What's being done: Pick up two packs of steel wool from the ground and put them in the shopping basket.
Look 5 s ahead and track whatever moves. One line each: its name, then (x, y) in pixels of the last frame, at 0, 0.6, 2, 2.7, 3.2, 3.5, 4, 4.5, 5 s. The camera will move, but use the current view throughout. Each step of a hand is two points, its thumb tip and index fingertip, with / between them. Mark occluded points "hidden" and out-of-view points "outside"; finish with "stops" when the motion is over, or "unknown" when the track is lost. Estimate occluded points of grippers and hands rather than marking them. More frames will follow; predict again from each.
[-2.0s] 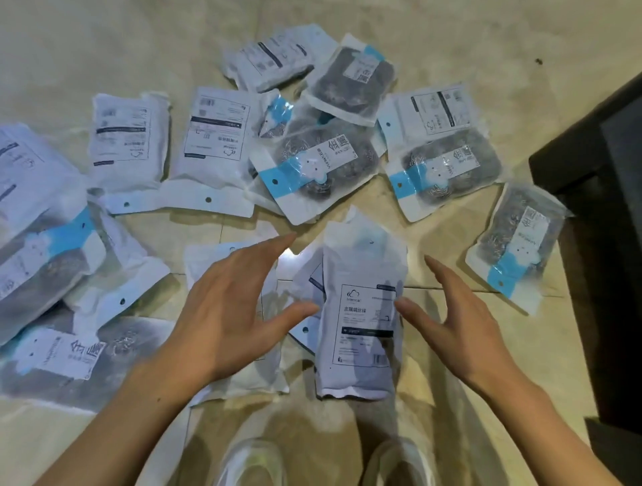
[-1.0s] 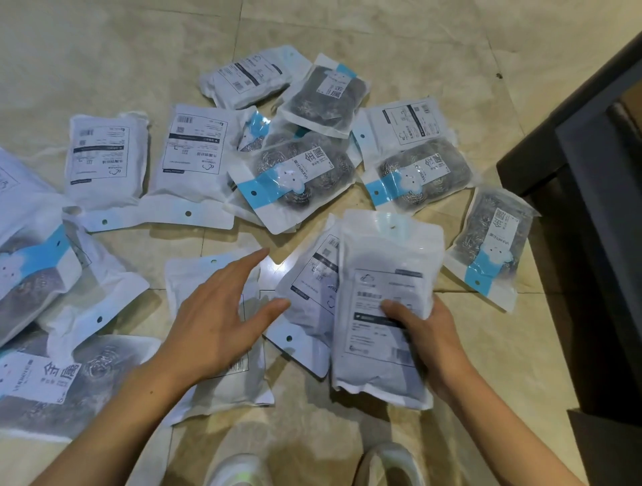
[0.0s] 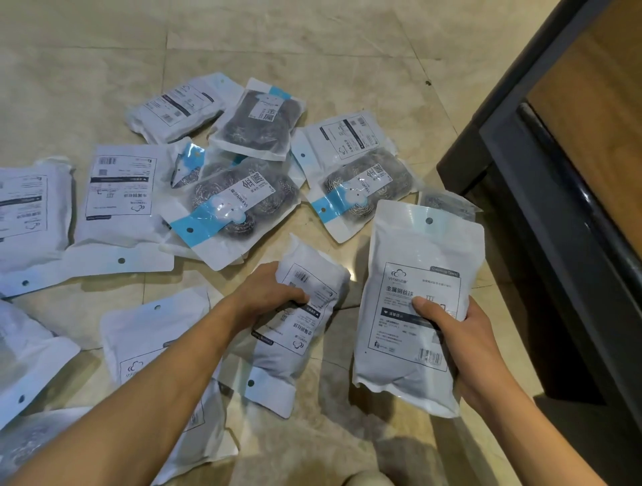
pack of steel wool: (416, 306) (506, 185) hidden hidden hidden hidden hidden hidden hidden
pack of steel wool: (291, 321) (43, 89) hidden hidden hidden hidden hidden hidden hidden
left hand: (303, 303)/(302, 289) (159, 141)/(157, 104) unknown
right hand: (415, 300)/(423, 286) (472, 217)/(472, 192) unknown

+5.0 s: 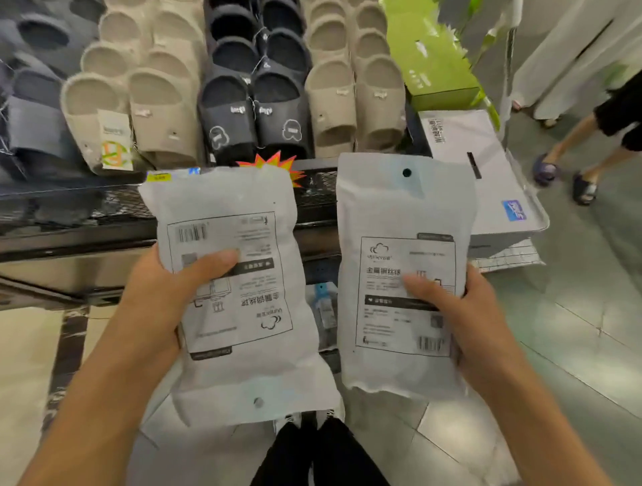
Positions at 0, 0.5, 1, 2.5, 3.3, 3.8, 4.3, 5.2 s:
pack of steel wool: (403, 276) (343, 304) (335, 306) (320, 317) (320, 317) hidden hidden hidden
pack of steel wool: (239, 296) (262, 319) (248, 333) (284, 324) (246, 320) hidden hidden hidden
left hand: (233, 260)/(231, 228) (258, 306)/(256, 290) (242, 317)/(233, 315) (266, 344)/(294, 333) (208, 304)/(203, 289) unknown
right hand: (406, 282)/(413, 259) (344, 307)/(349, 294) (333, 307)/(342, 304) (330, 292)/(332, 278) (262, 291)/(264, 266) outside unknown

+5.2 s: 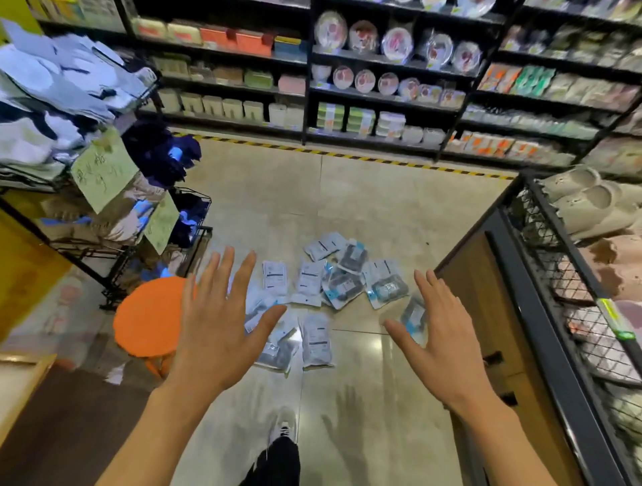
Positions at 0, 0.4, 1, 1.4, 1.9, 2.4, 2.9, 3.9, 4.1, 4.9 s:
pack of steel wool: (316, 340) (316, 340) (316, 340) (316, 340) (316, 341) (320, 335) (311, 337) (314, 330) (311, 330) (321, 306)
pack of steel wool: (273, 355) (273, 355) (273, 355) (273, 355) (273, 355) (273, 355) (273, 355) (268, 353) (267, 353) (271, 320)
left hand: (276, 302)/(249, 253) (286, 248)/(268, 225) (279, 323)/(268, 309) (283, 332)/(274, 318) (274, 343)/(267, 337) (278, 340)/(269, 333) (277, 337)/(269, 332) (264, 346)/(253, 360) (268, 349)/(262, 355) (278, 313)/(268, 305)
right hand: (388, 319)/(417, 270) (351, 256)/(368, 235) (318, 326)/(327, 309) (317, 332)/(326, 318) (316, 340)/(331, 338) (315, 336)/(326, 333) (305, 351)/(313, 344) (310, 336)/(316, 326) (307, 335)/(315, 326) (322, 302)/(327, 296)

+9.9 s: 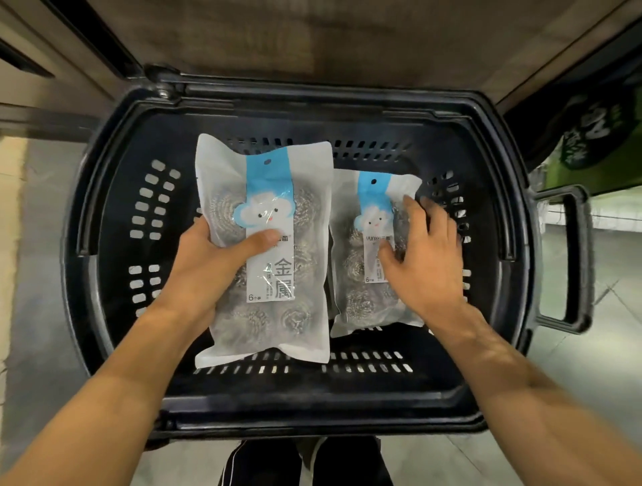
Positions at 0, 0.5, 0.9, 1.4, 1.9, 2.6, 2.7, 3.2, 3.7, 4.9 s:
pack of steel wool: (266, 253) (291, 259) (282, 268) (282, 268) (282, 268) hidden hidden hidden hidden hidden
left hand: (277, 240)/(256, 213) (314, 239)/(271, 233) (293, 230)/(258, 190) unknown
right hand: (384, 242)/(410, 201) (394, 222)/(454, 143) (371, 232)/(429, 130) unknown

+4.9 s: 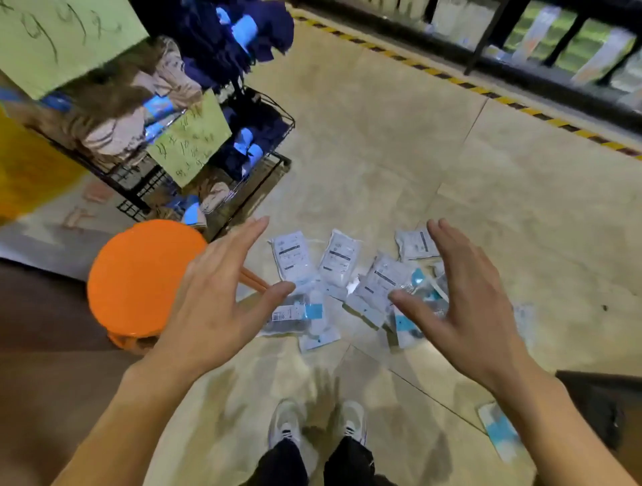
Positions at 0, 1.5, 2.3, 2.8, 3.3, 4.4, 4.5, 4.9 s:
pack of steel wool: (284, 314) (289, 323) (274, 307) (269, 307) (273, 300) hidden hidden hidden
pack of steel wool: (317, 326) (317, 326) (311, 315) (303, 306) (324, 282) hidden hidden hidden
left hand: (290, 279)/(267, 219) (284, 330)/(281, 312) (275, 322)/(270, 308) (272, 322)/(268, 305) (277, 311)/(273, 297) unknown
right hand: (396, 286)/(430, 221) (326, 309)/(334, 282) (327, 319)/(305, 310) (312, 306)/(308, 301) (347, 270)/(336, 267) unknown

